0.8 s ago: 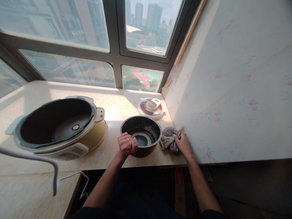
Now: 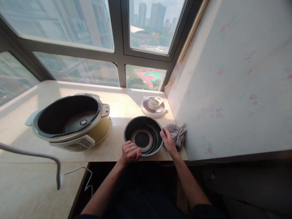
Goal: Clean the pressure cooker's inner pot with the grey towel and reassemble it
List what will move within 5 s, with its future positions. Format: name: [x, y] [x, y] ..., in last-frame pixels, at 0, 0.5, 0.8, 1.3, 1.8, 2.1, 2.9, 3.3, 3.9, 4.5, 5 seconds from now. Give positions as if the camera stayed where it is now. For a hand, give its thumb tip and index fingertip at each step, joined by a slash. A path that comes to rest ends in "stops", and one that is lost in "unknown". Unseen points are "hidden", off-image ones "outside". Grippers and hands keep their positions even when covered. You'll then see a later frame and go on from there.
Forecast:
dark inner pot: [144, 136] [144, 136] [145, 137] [144, 115] [48, 95] [41, 106] [75, 113] [77, 117] [73, 117] stops
gold and white pressure cooker body: [73, 123] [73, 123] [73, 123] [73, 123] [73, 123] [73, 123] [73, 123] [73, 123] [73, 123] [75, 131] [77, 133]
left hand: [139, 147]/[135, 156] [132, 142]/[126, 131] [133, 140]/[127, 130] [117, 118]/[113, 102] [5, 109]/outside outside [45, 124]/[34, 117] [49, 127]/[35, 120] [43, 125]/[34, 119] [22, 126]/[23, 123] unknown
right hand: [161, 132]/[161, 127] [161, 130]/[158, 125] [160, 130]/[158, 125] [166, 111]/[162, 99] [72, 84]/[73, 65] [59, 91]/[58, 80] [93, 109]/[92, 101] [95, 112]/[94, 105] [95, 108]/[93, 104] [105, 110]/[106, 104] [104, 110]/[102, 114]

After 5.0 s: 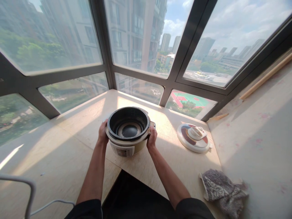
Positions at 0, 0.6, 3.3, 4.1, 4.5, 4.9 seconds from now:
dark inner pot: [129, 124] [158, 136] [176, 142] hidden hidden hidden
gold and white pressure cooker body: [129, 139] [159, 152] [176, 158] [172, 163] stops
white and maroon cooker lid: [193, 137] [193, 137] [201, 120] [183, 135] [182, 139] [178, 140]
right hand: [152, 127]/[149, 128] [190, 138]/[180, 132] [204, 106]/[209, 109] [183, 121]/[188, 121] [181, 127]/[186, 125] [177, 128]/[181, 126]

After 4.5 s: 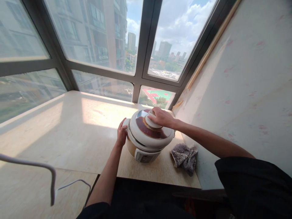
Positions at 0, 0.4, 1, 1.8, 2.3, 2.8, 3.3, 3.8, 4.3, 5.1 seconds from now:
right hand: [148, 116]/[152, 114] [145, 118]/[149, 115] [147, 118]/[148, 114] [144, 119]/[147, 116] [145, 121]/[146, 118] [146, 121]/[146, 115] [178, 126]/[172, 123] [172, 133]/[166, 130] [171, 132]/[166, 130] [157, 123]/[155, 116]

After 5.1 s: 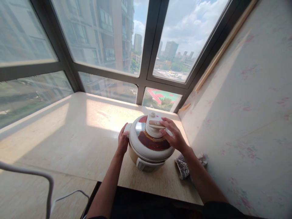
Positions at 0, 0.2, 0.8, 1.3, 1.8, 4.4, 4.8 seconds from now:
gold and white pressure cooker body: [148, 160] [148, 159] [149, 160] [150, 162] [149, 164] [160, 168] [170, 169]
white and maroon cooker lid: [152, 135] [152, 135] [152, 134] [153, 136] [152, 137] [161, 138] [173, 140]
left hand: [128, 131]/[127, 124] [127, 131]/[127, 124] [127, 131]/[127, 124] [127, 130]/[127, 124] [127, 130]/[128, 124] [132, 141]/[132, 147] [146, 139]/[145, 143]
right hand: [161, 131]/[159, 122] [158, 130]/[155, 123] [159, 128]/[154, 123] [159, 130]/[157, 122] [160, 131]/[156, 123] [184, 135]/[177, 133] [197, 139]/[188, 136]

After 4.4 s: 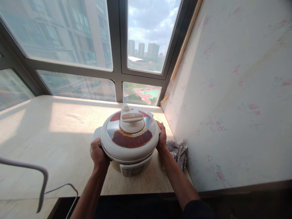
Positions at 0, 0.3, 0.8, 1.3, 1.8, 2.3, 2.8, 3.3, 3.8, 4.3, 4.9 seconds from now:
gold and white pressure cooker body: [132, 163] [146, 162] [160, 159] [158, 156] stops
white and maroon cooker lid: [130, 130] [146, 130] [162, 130] stops
left hand: [98, 140]/[98, 146] [117, 134]/[117, 139] unknown
right hand: [161, 123]/[153, 123] [174, 125]/[165, 124] [188, 127]/[179, 126] unknown

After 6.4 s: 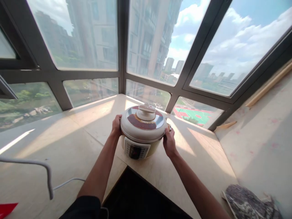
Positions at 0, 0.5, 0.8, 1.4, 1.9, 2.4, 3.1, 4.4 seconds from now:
gold and white pressure cooker body: [141, 145] [114, 128] [115, 125] stops
white and maroon cooker lid: [143, 120] [113, 107] stops
right hand: [167, 128]/[167, 125] [130, 113]/[138, 109] [136, 130]/[140, 124] [192, 159]/[189, 158] [197, 165]/[194, 166] [197, 166]/[193, 167] [196, 167]/[192, 167] [194, 168]/[191, 168]

